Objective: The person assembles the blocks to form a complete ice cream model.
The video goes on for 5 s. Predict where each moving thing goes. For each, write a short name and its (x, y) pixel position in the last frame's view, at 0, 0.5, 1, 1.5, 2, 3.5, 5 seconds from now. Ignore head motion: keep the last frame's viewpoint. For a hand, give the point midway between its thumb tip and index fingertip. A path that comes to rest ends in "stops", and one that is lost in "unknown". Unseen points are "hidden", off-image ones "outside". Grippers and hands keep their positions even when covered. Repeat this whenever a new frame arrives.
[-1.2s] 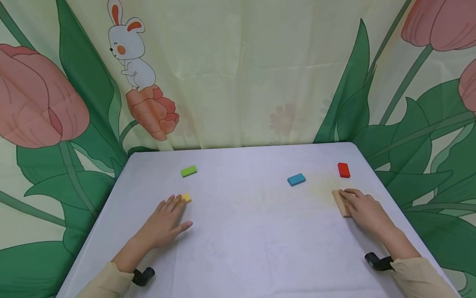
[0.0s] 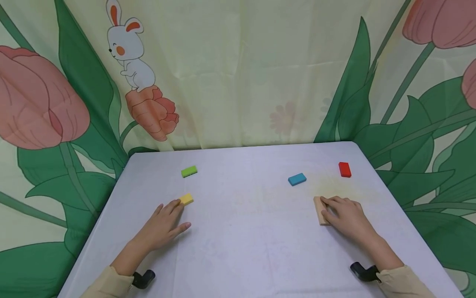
long plain wooden block: (321, 211) (312, 215) (297, 217) (284, 220) (273, 223) (265, 226) (266, 226)
yellow block: (185, 200) (191, 199) (199, 197) (209, 195) (220, 194) (252, 197) (257, 197)
left hand: (187, 215) (195, 214) (202, 212) (213, 210) (224, 209) (256, 210) (249, 193)
right hand: (326, 206) (317, 211) (301, 212) (288, 215) (277, 218) (267, 221) (274, 197)

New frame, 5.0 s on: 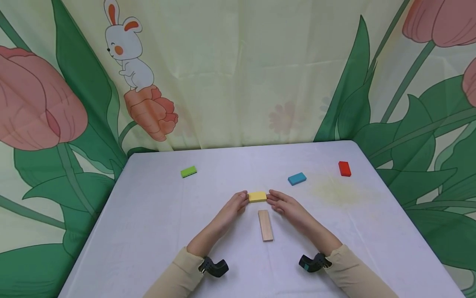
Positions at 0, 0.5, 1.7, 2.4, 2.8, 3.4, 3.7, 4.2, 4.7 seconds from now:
yellow block: (257, 197) (259, 200) (263, 205) stops
left hand: (249, 193) (251, 196) (257, 205) (264, 213) (271, 232) stops
right hand: (274, 197) (277, 200) (281, 206) (282, 207) (283, 206) (299, 189) (303, 183) (302, 183) (297, 185)

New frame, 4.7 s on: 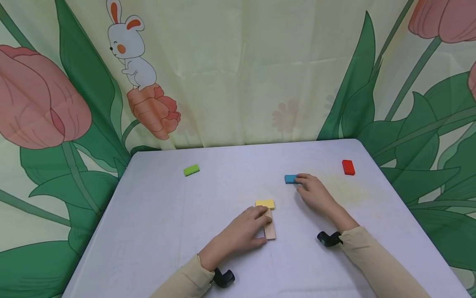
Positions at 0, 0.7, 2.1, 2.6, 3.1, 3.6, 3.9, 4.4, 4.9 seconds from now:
blue block: (293, 179) (283, 182) (267, 188) (265, 189) (265, 188) (264, 188) (263, 190) (263, 193) (263, 195)
left hand: (271, 232) (272, 231) (272, 232) (274, 223) (256, 187) (254, 186) (253, 189) (253, 193) (253, 195)
right hand: (299, 184) (290, 186) (275, 192) (274, 193) (283, 184) (282, 188) (282, 189) (282, 193) (283, 195)

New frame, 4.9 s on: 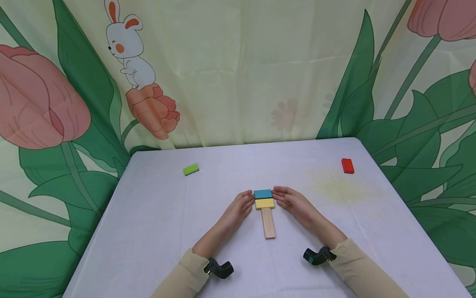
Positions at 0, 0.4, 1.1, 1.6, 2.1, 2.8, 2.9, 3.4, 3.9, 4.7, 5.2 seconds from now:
red block: (347, 166) (347, 166) (347, 166) (347, 166) (347, 163) (347, 164) (347, 164) (340, 164) (332, 164) (321, 165) (308, 168)
left hand: (253, 194) (255, 197) (275, 225) stops
right hand: (282, 194) (283, 196) (295, 188) (326, 173) (351, 165) (351, 169) (350, 169) (345, 169) (338, 169) (327, 170) (315, 173)

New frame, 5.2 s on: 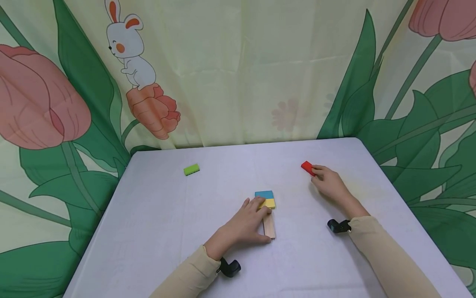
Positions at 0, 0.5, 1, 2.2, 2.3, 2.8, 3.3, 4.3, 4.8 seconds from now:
red block: (309, 168) (307, 169) (306, 169) (289, 174) (287, 175) (279, 178) (272, 181) (262, 184) (261, 184)
left hand: (273, 228) (273, 227) (273, 227) (273, 227) (273, 227) (273, 227) (272, 227) (263, 193) (254, 182)
right hand: (316, 173) (321, 170) (315, 171) (300, 173) (298, 174) (290, 176) (282, 179) (275, 177) (275, 178)

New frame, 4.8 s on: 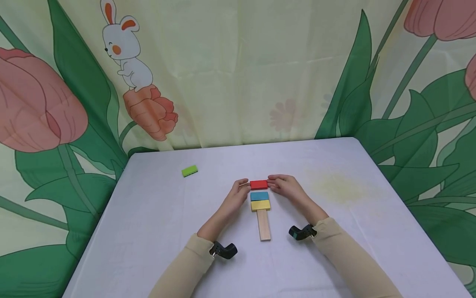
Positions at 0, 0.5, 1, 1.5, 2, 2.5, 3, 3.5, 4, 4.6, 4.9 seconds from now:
green block: (190, 171) (190, 171) (190, 171) (190, 171) (190, 171) (190, 171) (191, 170) (192, 170) (199, 171) (213, 172) (222, 173)
left hand: (252, 183) (252, 187) (252, 190) (246, 190) (225, 178) (199, 173) (191, 176) (194, 177) (201, 178) (215, 181) (224, 181)
right hand: (274, 178) (273, 181) (273, 184) (264, 198) (264, 221) stops

